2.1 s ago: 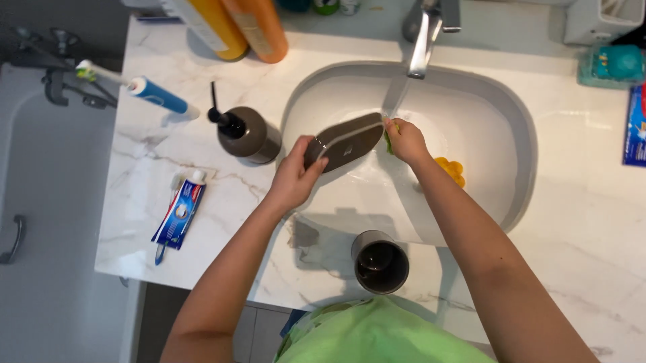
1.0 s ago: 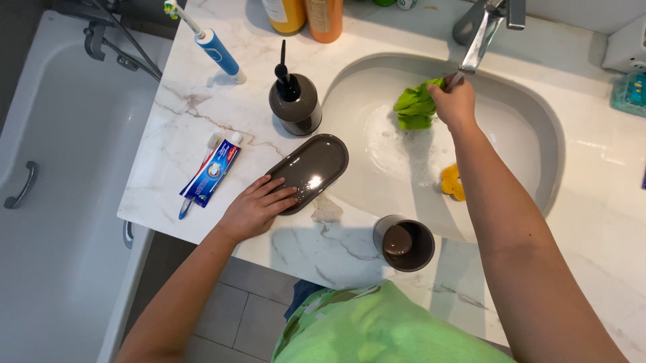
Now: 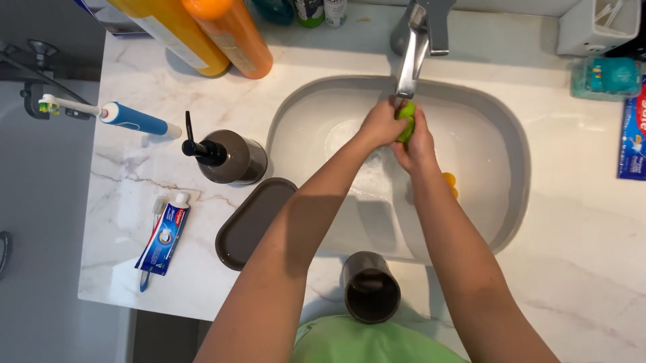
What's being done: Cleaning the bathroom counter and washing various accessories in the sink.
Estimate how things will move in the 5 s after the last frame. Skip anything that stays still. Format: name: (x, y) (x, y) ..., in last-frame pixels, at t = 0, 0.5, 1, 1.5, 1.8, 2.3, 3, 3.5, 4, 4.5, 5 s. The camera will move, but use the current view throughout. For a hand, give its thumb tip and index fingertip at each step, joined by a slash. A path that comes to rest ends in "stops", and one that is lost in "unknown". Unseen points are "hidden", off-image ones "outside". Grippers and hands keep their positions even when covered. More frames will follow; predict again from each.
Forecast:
green cleaning cloth: (406, 120) (280, 124) (366, 134) (384, 112) (373, 113) (391, 120) (404, 156) (568, 175) outside (602, 158) (393, 127)
yellow flower-shaped sponge: (448, 186) (448, 186) (448, 186) (448, 186) (448, 186) (448, 186) (463, 165) outside outside outside hidden
left hand: (405, 116)/(401, 101) (302, 143)/(289, 111) (358, 115)/(331, 94) (372, 100)/(388, 102) (361, 93)/(376, 102) (392, 114)/(389, 109) (406, 159)/(409, 140) (581, 166)/(583, 156) outside (592, 159)/(610, 137) (383, 116)/(375, 107)
right hand: (416, 109)/(401, 100) (285, 135)/(280, 139) (368, 123)/(360, 120) (395, 93)/(390, 90) (370, 116)/(370, 105) (405, 138)/(414, 131) (474, 157)/(455, 142) outside outside (621, 165)/(617, 161) (412, 127)/(400, 124)

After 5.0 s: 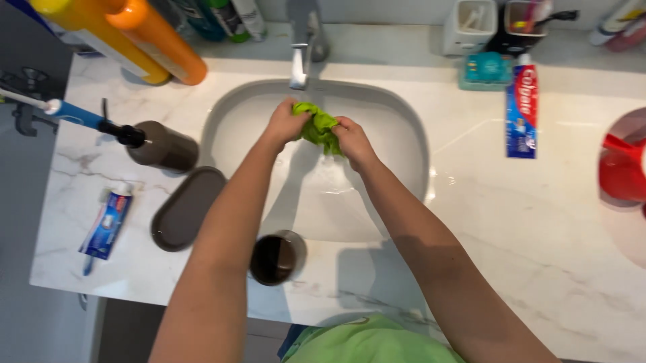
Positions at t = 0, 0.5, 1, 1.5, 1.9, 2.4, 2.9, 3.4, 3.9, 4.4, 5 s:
green cleaning cloth: (319, 127) (321, 114) (311, 126) (307, 110) (318, 110) (306, 119) (311, 130) (317, 142) (322, 153) (339, 137) (295, 25)
left hand: (309, 117)/(303, 110) (310, 92)/(315, 98) (307, 105)/(317, 113) (313, 139)/(301, 107) (319, 116)/(319, 99) (297, 102)/(312, 106) (303, 136)/(302, 141) (317, 190)/(314, 192) (335, 185)/(328, 185) (335, 138)/(332, 127) (333, 82)/(310, 52)
right hand: (333, 126)/(324, 124) (333, 94)/(323, 90) (310, 100)/(313, 102) (295, 100)/(297, 90) (333, 101)/(326, 104) (294, 116)/(303, 113) (309, 119)/(311, 107) (286, 157)/(282, 168) (320, 141)/(311, 144) (355, 128)/(354, 121) (300, 17)/outside

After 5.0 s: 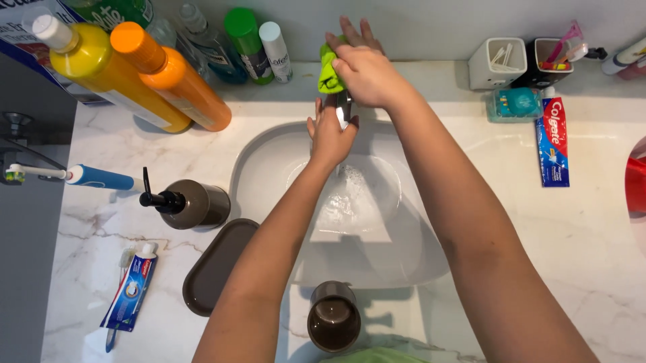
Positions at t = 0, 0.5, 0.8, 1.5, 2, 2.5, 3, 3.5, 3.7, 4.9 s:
dark brown oval tray: (217, 265) (217, 265) (217, 265) (217, 265) (217, 265) (217, 265) (217, 265) (217, 265) (217, 265) (250, 242)
green cleaning cloth: (330, 71) (328, 78) (344, 54) (345, 105) (430, 80) (388, 92) (301, 101) (245, 156) (263, 118) (276, 200)
left hand: (360, 121)/(335, 92) (355, 127)/(342, 97) (353, 119)/(329, 88) (334, 101)/(316, 72) (306, 92)/(307, 78) (302, 97)/(320, 90) (263, 141)/(262, 128) (248, 207)/(251, 204) (202, 240)/(197, 234) (218, 250)/(182, 237)
right hand: (337, 63)/(328, 37) (325, 80)/(323, 44) (346, 43)/(337, 42) (338, 103)/(328, 97) (415, 94)/(434, 64) (370, 125)/(383, 103) (281, 123)/(283, 98) (253, 137)/(248, 133) (256, 107)/(261, 88) (278, 197)/(262, 189)

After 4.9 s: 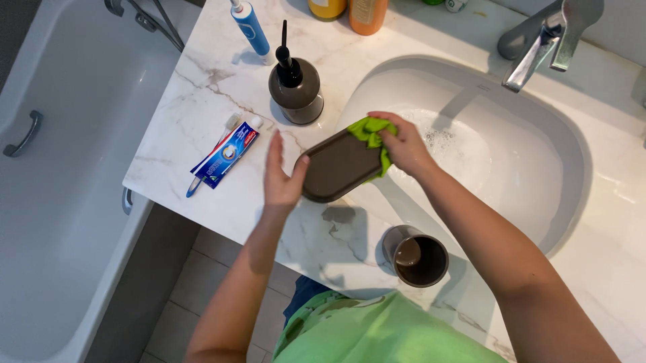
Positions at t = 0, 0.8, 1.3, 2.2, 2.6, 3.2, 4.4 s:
dark brown oval tray: (344, 163) (411, 117) (412, 120) (433, 141) (455, 136) (476, 142) (565, 70)
green cleaning cloth: (373, 136) (385, 120) (388, 130) (448, 128) (407, 64) (501, 157) (535, 157)
left hand: (305, 159)/(276, 131) (366, 104)/(378, 92) (366, 103)/(380, 96) (391, 109)/(406, 119) (393, 114)/(406, 97) (426, 115)/(438, 122) (523, 73)/(522, 84)
right hand: (378, 134)/(365, 119) (394, 130)/(384, 100) (389, 139)/(378, 115) (435, 103)/(445, 80) (395, 125)/(392, 85) (501, 174)/(514, 164) (539, 163)/(544, 139)

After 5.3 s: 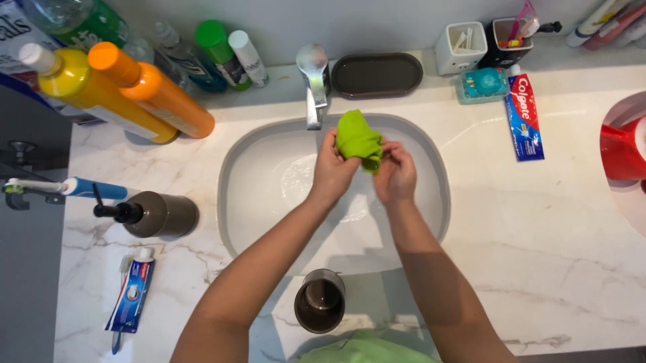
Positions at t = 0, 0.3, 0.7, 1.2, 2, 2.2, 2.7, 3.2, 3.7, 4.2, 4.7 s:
green cleaning cloth: (358, 139) (337, 155) (287, 174) (296, 176) (306, 177) (308, 191) (351, 196) (312, 192) (310, 183) (348, 200) (340, 197)
dark brown cup: (320, 302) (320, 302) (320, 302) (320, 302) (320, 302) (320, 302) (317, 296) (298, 214) (315, 219) (306, 193) (305, 214)
left hand: (364, 156)/(355, 133) (341, 187)/(308, 141) (278, 166)/(271, 143) (316, 251)/(314, 250) (318, 218)/(314, 218) (291, 188)/(298, 184) (319, 330)/(320, 263) (323, 227)/(317, 206) (341, 244)/(302, 193) (337, 210)/(296, 177) (321, 216)/(306, 189)
right hand: (396, 151)/(390, 145) (352, 136)/(348, 128) (300, 162)/(309, 155) (270, 181)/(262, 178) (289, 165)/(288, 167) (319, 182)/(309, 177) (361, 176)/(366, 184) (314, 240)/(318, 201) (350, 188)/(323, 189) (353, 213)/(353, 181) (341, 206)/(335, 187)

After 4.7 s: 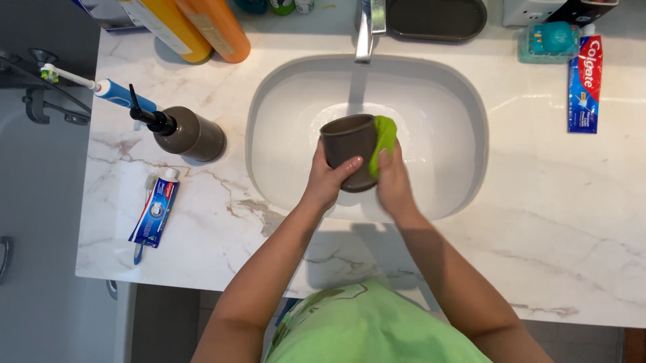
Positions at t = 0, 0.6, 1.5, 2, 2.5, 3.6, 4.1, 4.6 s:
green cleaning cloth: (384, 141) (383, 194) (414, 149) (505, 45) (468, 65) (311, 174) (245, 151) (322, 122)
dark brown cup: (350, 151) (371, 165) (401, 146) outside outside (451, 5) stops
brown pump soap dispenser: (188, 134) (188, 134) (188, 134) (188, 134) (188, 134) (188, 134) (216, 141) (290, 137)
left hand: (360, 160)/(345, 131) (360, 192)/(381, 140) (387, 181)/(399, 130) (474, 39)/outside (474, 35)/outside (177, 205)/(145, 189) (243, 146)/(202, 127) (315, 167)/(267, 110)
right hand: (385, 150)/(378, 131) (367, 187)/(353, 183) (395, 150)/(410, 150) (519, 34)/(519, 25) (472, 74)/(477, 61) (329, 165)/(322, 157) (256, 178)/(245, 152) (329, 94)/(305, 95)

